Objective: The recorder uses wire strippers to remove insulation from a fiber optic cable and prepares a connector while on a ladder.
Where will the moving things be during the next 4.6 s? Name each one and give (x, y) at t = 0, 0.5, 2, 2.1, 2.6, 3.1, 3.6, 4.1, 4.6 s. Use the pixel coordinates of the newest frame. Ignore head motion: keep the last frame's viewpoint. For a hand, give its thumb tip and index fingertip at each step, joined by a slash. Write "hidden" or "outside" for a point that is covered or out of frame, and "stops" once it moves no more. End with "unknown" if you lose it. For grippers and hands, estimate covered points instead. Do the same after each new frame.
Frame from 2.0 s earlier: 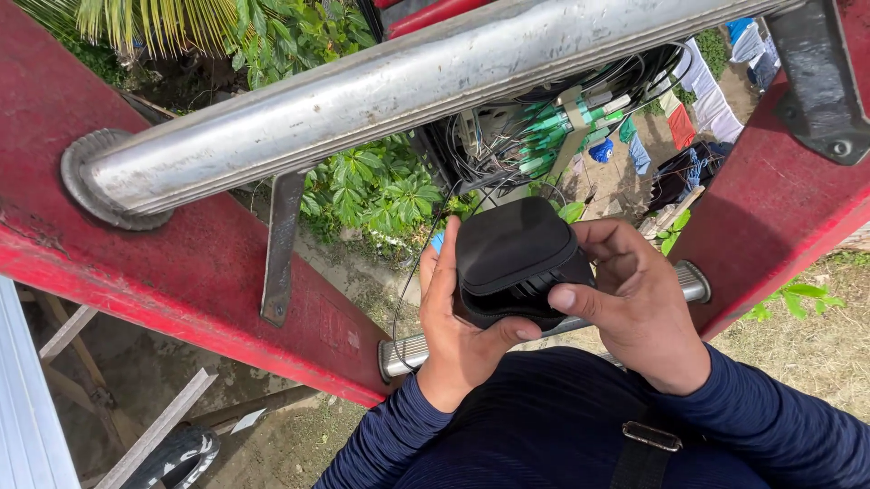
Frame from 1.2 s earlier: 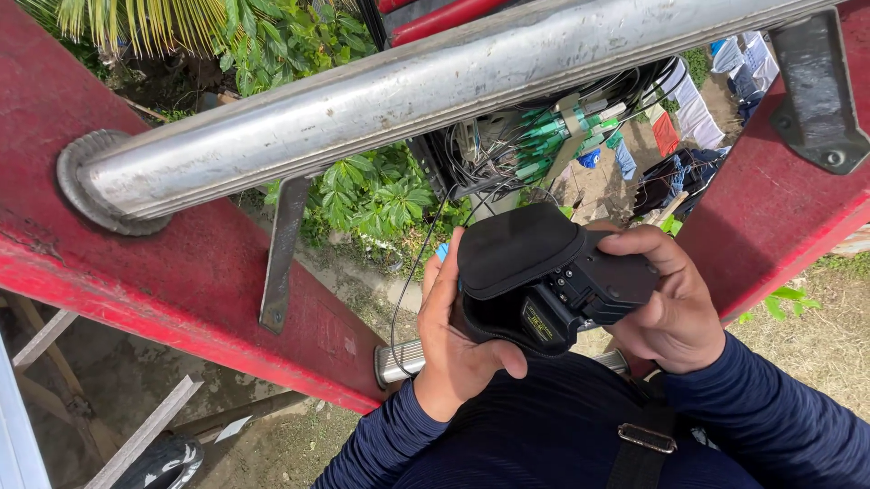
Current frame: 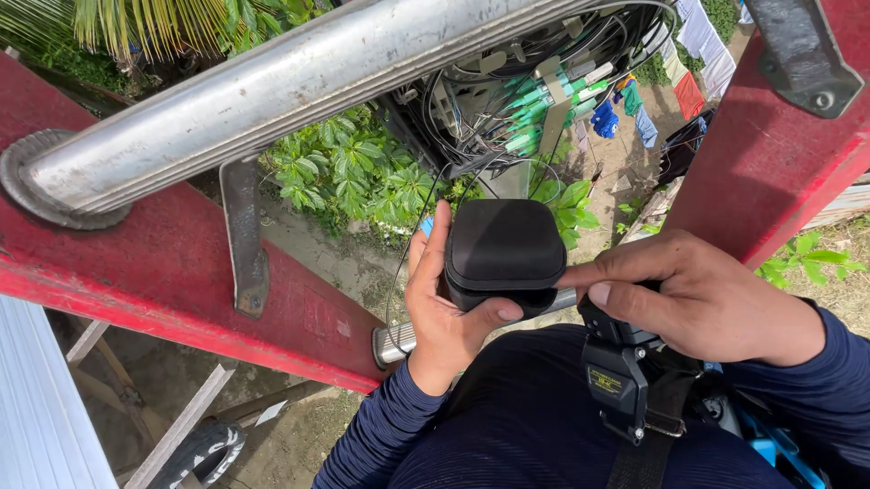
black zippered case: (504, 254) (492, 245) (486, 238) (486, 239) (480, 236) (480, 238) (472, 244) (484, 233) (577, 251)
black fiber cleaver: (618, 360) (578, 326) hidden hidden hidden (590, 316) (647, 318) (662, 344) (660, 298)
blue fiber holder: (427, 225) (431, 225) (432, 232) (431, 233) (432, 225) (412, 232) (396, 235) (411, 213) (517, 211)
thin black fiber cable: (394, 278) (399, 274) (402, 267) (403, 267) (408, 266) (402, 283) (397, 295) hidden hidden
left hand: (525, 315)/(444, 203) (513, 301)/(462, 206) (508, 315)/(488, 228) (510, 314)/(486, 224) (509, 308)/(489, 229) (492, 293)/(437, 218) (483, 290)/(405, 215) (493, 284)/(425, 194) (563, 303)/(518, 196)
right hand: (598, 294)/(564, 289) (536, 286)/(540, 274) (509, 272)/(522, 269) (507, 272)/(520, 265) (506, 283)/(516, 273) (541, 269)/(559, 261) (611, 242)/(577, 167) (615, 278)/(587, 194) (613, 323)/(641, 190)

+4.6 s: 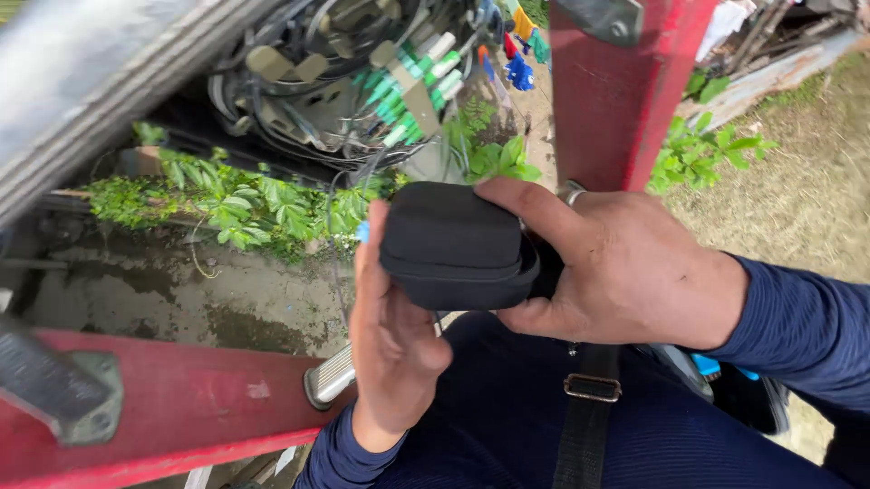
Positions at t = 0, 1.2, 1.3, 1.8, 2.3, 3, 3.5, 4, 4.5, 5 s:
black zippered case: (457, 246) (749, 305) (733, 297) (700, 294) (695, 281) hidden hidden hidden hidden hidden
black fiber cleaver: (546, 272) (867, 425) (858, 419) (797, 387) (795, 358) (495, 218) (423, 238) (420, 252) (425, 251) (434, 209)
blue fiber holder: (363, 232) (367, 271) (369, 269) (404, 265) (389, 282) (383, 293) (409, 290) (388, 306) (389, 306) (416, 255)
thin black fiber cable: hidden (363, 193) (364, 192) (400, 188) (368, 209) (290, 331) (282, 335) (280, 337) (274, 337) (249, 365)
left hand: (422, 323)/(377, 209) (344, 254)/(352, 233) (350, 269)/(347, 226) (420, 333)/(364, 233) (416, 304)/(378, 246) (387, 307)/(366, 274) (418, 301)/(365, 251) (414, 306)/(350, 233) (416, 308)/(337, 221) (446, 292)/(404, 253)
right hand: (513, 308)/(495, 166) (762, 343)/(816, 325) (749, 338)/(801, 323) (703, 300)/(723, 298) (800, 247)/(718, 291) (522, 223)/(491, 195) (448, 286)/(409, 189) (444, 295)/(403, 208) (442, 300)/(404, 210) (430, 249)/(423, 169)

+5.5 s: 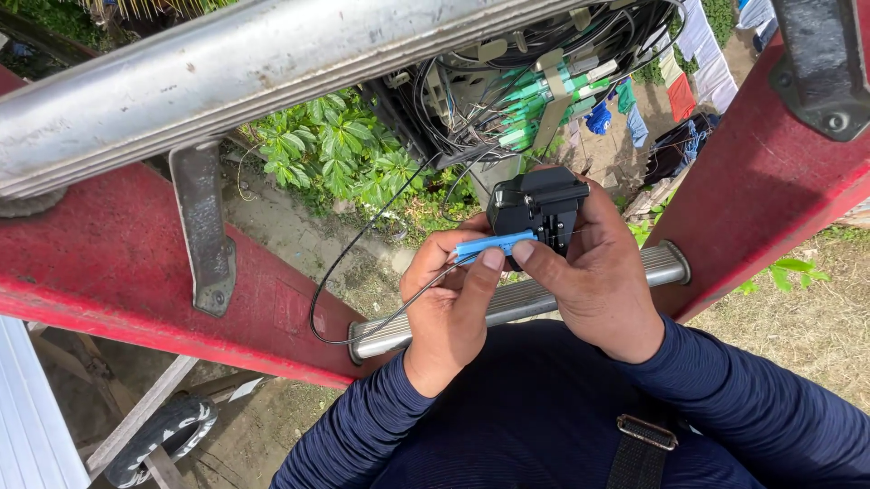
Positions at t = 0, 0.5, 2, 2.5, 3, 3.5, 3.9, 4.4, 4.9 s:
black fiber cleaver: (533, 215) (522, 219) (516, 244) (511, 243) (504, 239) (497, 242) (495, 224) stops
blue fiber holder: (493, 247) (482, 247) (461, 256) (456, 253) (450, 251) (446, 255) (460, 246) (456, 250) (453, 249)
thin black fiber cable: (321, 288) (327, 288) (331, 291) (325, 296) (322, 296) (321, 303) (325, 298) (329, 301) (327, 305)
left hand: (495, 256)/(490, 241) (482, 254)/(476, 239) (477, 260)/(476, 248) (472, 253)/(469, 242) (467, 250)/(463, 238) (458, 253)/(456, 245) (461, 247)/(455, 236) (459, 248)/(455, 241) (458, 251)/(451, 242)
right hand: (517, 249)/(533, 188) (537, 294)/(536, 163) (547, 251)/(517, 199) (541, 279)/(513, 199) (535, 284)/(507, 195) (534, 267)/(494, 197) (563, 219)/(504, 176) (558, 260)/(501, 173) (566, 264)/(497, 179)

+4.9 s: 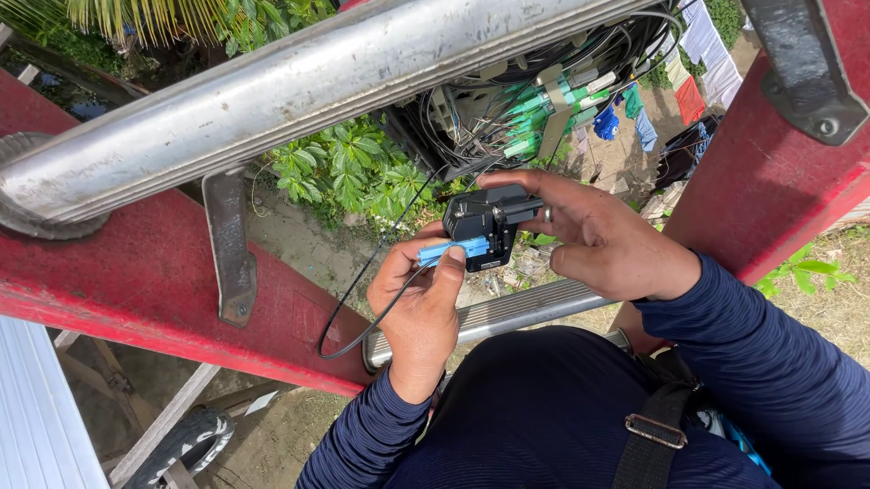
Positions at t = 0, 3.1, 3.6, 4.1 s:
black fiber cleaver: (485, 227) (789, 474) (768, 463) (784, 482)
blue fiber holder: (453, 251) hidden hidden (369, 286)
thin black fiber cable: (334, 310) hidden hidden (369, 165)
right hand: (563, 259)/(491, 181) (795, 480)/(751, 438) (759, 482)/(748, 444) (787, 488)/(746, 446)

